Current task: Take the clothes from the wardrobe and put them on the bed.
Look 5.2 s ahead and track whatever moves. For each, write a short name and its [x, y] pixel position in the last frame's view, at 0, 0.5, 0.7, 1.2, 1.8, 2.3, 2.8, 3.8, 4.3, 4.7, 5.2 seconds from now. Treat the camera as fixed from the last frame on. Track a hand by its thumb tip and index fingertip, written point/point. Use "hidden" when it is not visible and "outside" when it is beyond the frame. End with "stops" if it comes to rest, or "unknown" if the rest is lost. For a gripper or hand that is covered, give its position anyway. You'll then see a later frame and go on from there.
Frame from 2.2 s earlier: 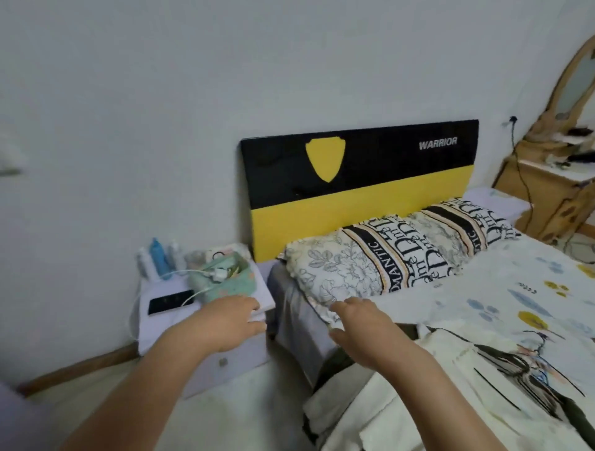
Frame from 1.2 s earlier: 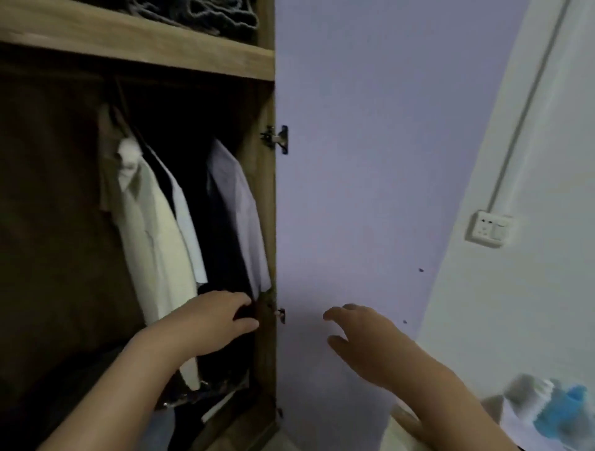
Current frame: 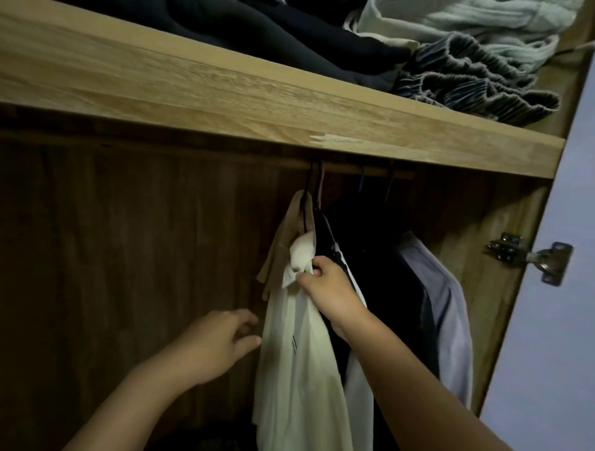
cream polo shirt on a black hanger: [297, 358] [288, 333] [311, 366] outside hidden hidden hidden hidden hidden hidden hidden
left hand: [264, 335]/[265, 314] [245, 316]/[250, 298] [254, 304]/[257, 290] [412, 348]/[401, 306] outside unknown
right hand: [297, 273]/[295, 265] [328, 280]/[310, 245] [384, 327]/[351, 287] outside unknown

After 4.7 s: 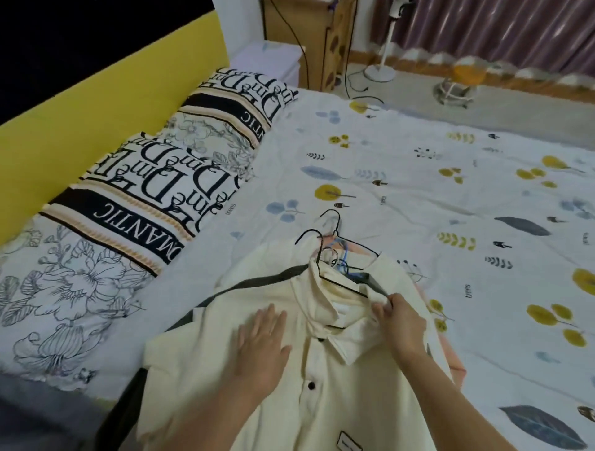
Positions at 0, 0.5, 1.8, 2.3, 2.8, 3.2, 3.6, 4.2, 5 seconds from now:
cream polo shirt on a black hanger: [309, 391] [282, 400] stops
right hand: [377, 303]/[383, 311] [339, 332]/[343, 320] unknown

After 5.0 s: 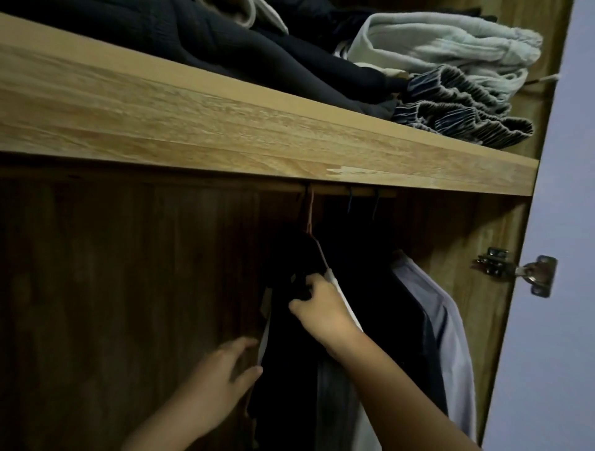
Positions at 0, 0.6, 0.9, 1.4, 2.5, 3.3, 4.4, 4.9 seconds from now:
black round-neck top on a black hanger: [290, 358] [318, 375] outside outside hidden hidden hidden hidden
left hand: [261, 363]/[264, 333] [259, 346]/[264, 318] [296, 327]/[288, 289] outside unknown
right hand: [293, 301]/[298, 275] [364, 331]/[352, 304] outside/[521, 431] unknown

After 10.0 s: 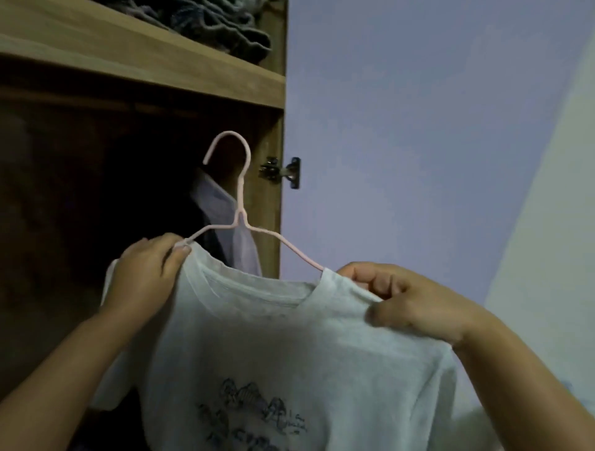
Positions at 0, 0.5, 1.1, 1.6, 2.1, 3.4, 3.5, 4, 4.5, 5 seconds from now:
white cartoon T-shirt on a pink hanger: [284, 372] outside outside hidden hidden hidden hidden hidden hidden hidden
left hand: [183, 245]/[185, 245] [453, 329]/[432, 349] outside unknown
right hand: [374, 325]/[330, 304] outside unknown

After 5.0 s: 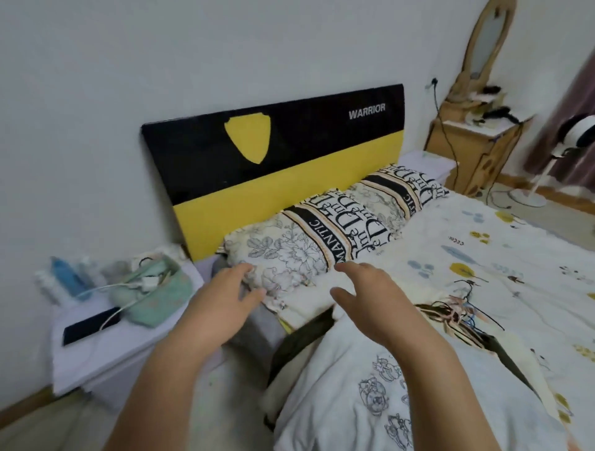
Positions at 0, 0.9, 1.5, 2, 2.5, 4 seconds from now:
right hand: [329, 278]/[330, 252] outside unknown

